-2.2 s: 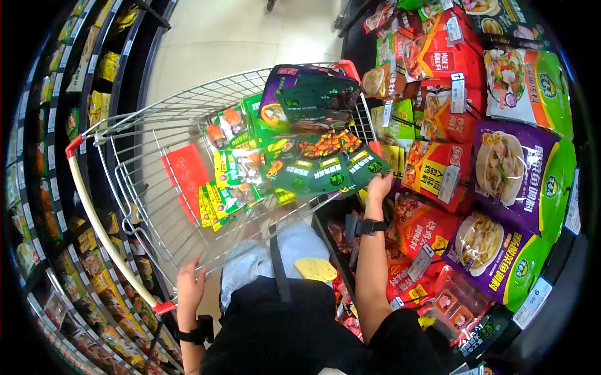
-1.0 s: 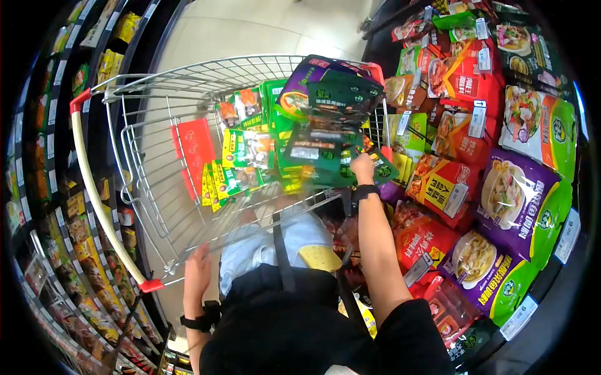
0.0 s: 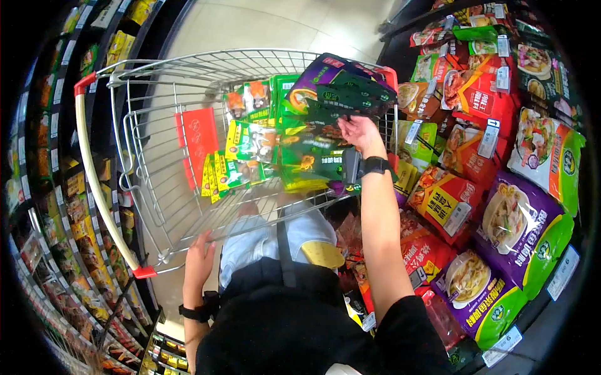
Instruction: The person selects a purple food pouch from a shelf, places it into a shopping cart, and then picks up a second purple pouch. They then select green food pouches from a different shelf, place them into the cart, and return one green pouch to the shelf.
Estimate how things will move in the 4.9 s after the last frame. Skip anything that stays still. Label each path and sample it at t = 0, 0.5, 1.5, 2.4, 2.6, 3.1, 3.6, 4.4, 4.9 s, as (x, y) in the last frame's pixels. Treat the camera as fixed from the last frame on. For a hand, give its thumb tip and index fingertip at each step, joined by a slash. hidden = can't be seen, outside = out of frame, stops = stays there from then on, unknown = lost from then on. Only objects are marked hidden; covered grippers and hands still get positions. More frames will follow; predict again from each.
green braised chicken seasoning pouches: (331, 157) (331, 157) (331, 157) (352, 173) (357, 175) (359, 176) (352, 156) (343, 268) outside
left hand: (214, 245)/(210, 233) (215, 244)/(211, 232) (213, 246)/(210, 233) (214, 241)/(211, 230) (211, 241)/(209, 231) (207, 245)/(204, 234) (205, 252)/(201, 240) (211, 253)/(209, 236) (244, 357)/(267, 353)
right hand: (352, 116)/(345, 117) (350, 111)/(344, 110) (334, 117)/(344, 111) (367, 161)/(371, 162) (381, 167)/(387, 164) (384, 168)/(389, 164) (385, 150)/(388, 151) (381, 250)/(389, 239) outside

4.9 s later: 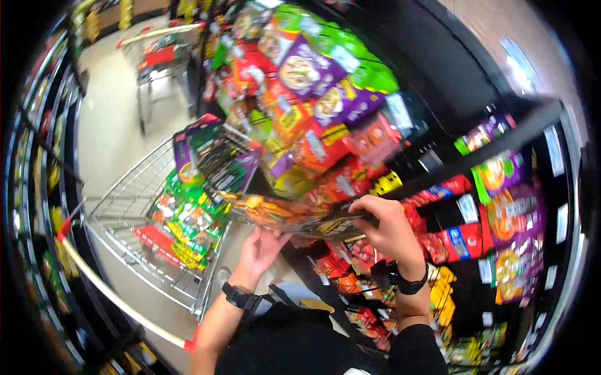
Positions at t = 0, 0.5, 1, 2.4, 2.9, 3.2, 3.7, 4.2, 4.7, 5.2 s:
green braised chicken seasoning pouches: (296, 216) (465, 279) (465, 346) outside outside outside outside outside hidden hidden
left hand: (258, 226)/(272, 215) (390, 268)/(395, 253) (449, 339)/(446, 329) outside outside/(429, 365) outside/(425, 354) outside/(370, 360) outside unknown
right hand: (358, 222)/(355, 209) (446, 300)/(486, 296) (455, 338)/(452, 326) (472, 371)/(474, 366) (486, 367)/(489, 364) (492, 361)/(497, 356) outside outside unknown

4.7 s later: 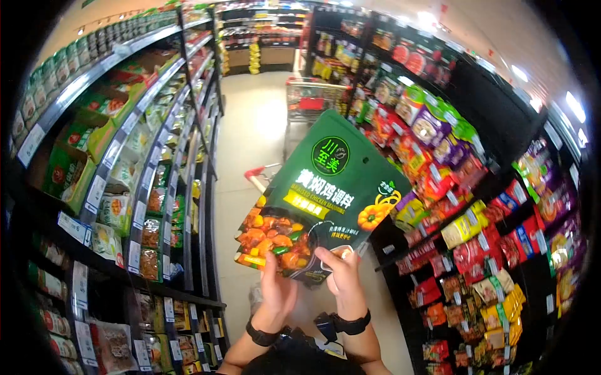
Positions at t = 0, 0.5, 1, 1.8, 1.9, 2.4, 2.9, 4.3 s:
green braised chicken seasoning pouches: (321, 202) (196, 117) (202, 88) (260, 61) (263, 59) (264, 54) (279, 55) (293, 51)
left hand: (262, 253)/(279, 233) (158, 148)/(156, 143) (176, 105)/(172, 108) (244, 66)/(245, 67) (247, 65)/(248, 66) (252, 54)/(256, 56) (271, 53)/(273, 53) (292, 49)/(292, 50)
right hand: (317, 246)/(321, 238) (197, 139)/(201, 133) (205, 96)/(207, 93) (257, 66)/(260, 67) (260, 65)/(264, 66) (263, 57)/(266, 57) (278, 59)/(284, 62) (288, 52)/(288, 54)

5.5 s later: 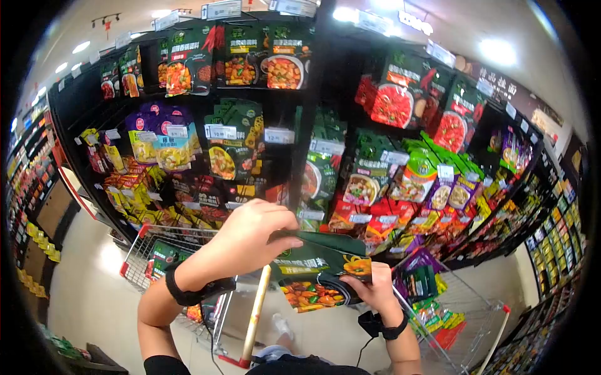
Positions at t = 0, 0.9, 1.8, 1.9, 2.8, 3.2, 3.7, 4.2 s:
green braised chicken seasoning pouches: (319, 270) (264, 175) (226, 60) (227, 57) (228, 58) (266, 53) hidden hidden
left hand: (295, 245)/(291, 230) (251, 147)/(244, 148) (214, 21)/(211, 22) (214, 19)/(211, 21) (223, 38)/(206, 25) (237, 133)/(236, 129) (421, 219)/(425, 223) (499, 257)/(498, 260)
right hand: (341, 279)/(356, 276) (285, 184)/(285, 176) (242, 19)/(251, 19) (242, 17)/(251, 17) (258, 26)/(269, 25) (269, 189)/(264, 174) (400, 262)/(401, 255) (459, 294)/(461, 291)

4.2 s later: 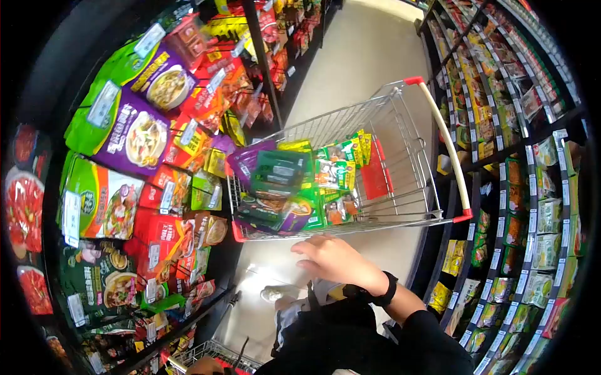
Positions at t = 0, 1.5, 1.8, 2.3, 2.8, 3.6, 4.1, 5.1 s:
green mapo tofu seasoning pouches: (277, 175) (277, 175) (277, 175) (277, 175) (277, 175) (277, 175) (273, 174) (270, 196)
left hand: outside (213, 253)/(220, 252) (220, 253)/(225, 252) (226, 254)/(231, 253) (230, 261)/(234, 258) (230, 260)/(234, 257) (229, 263)/(234, 261) (239, 259)/(242, 256)
right hand: (302, 264)/(300, 250) (277, 186)/(279, 166) (275, 174)/(276, 156) (291, 185)/(286, 173) (279, 209)/(280, 192) (263, 221)/(267, 201) (282, 172)/(287, 169) (280, 195)/(277, 192)

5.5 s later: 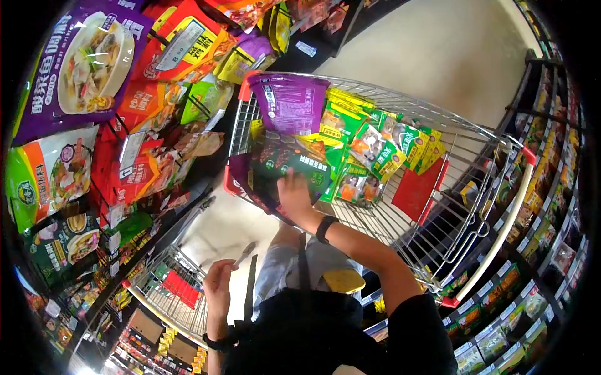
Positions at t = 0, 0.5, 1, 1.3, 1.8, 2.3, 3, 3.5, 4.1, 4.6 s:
green mapo tofu seasoning pouches: (289, 167) (278, 151) (334, 258) (306, 314) (291, 347) (341, 374) outside outside outside outside
left hand: (227, 267)/(233, 262) (226, 271)/(229, 266) (308, 292)/(314, 269) (273, 278)/(275, 269) (247, 357)/(239, 348) outside outside outside (349, 342)/(348, 333) (368, 331)/(369, 324)
right hand: (285, 188)/(285, 179) (300, 166)/(303, 167) (350, 258)/(350, 241) (371, 371)/(354, 346) outside/(410, 340) outside/(403, 371) outside outside outside outside

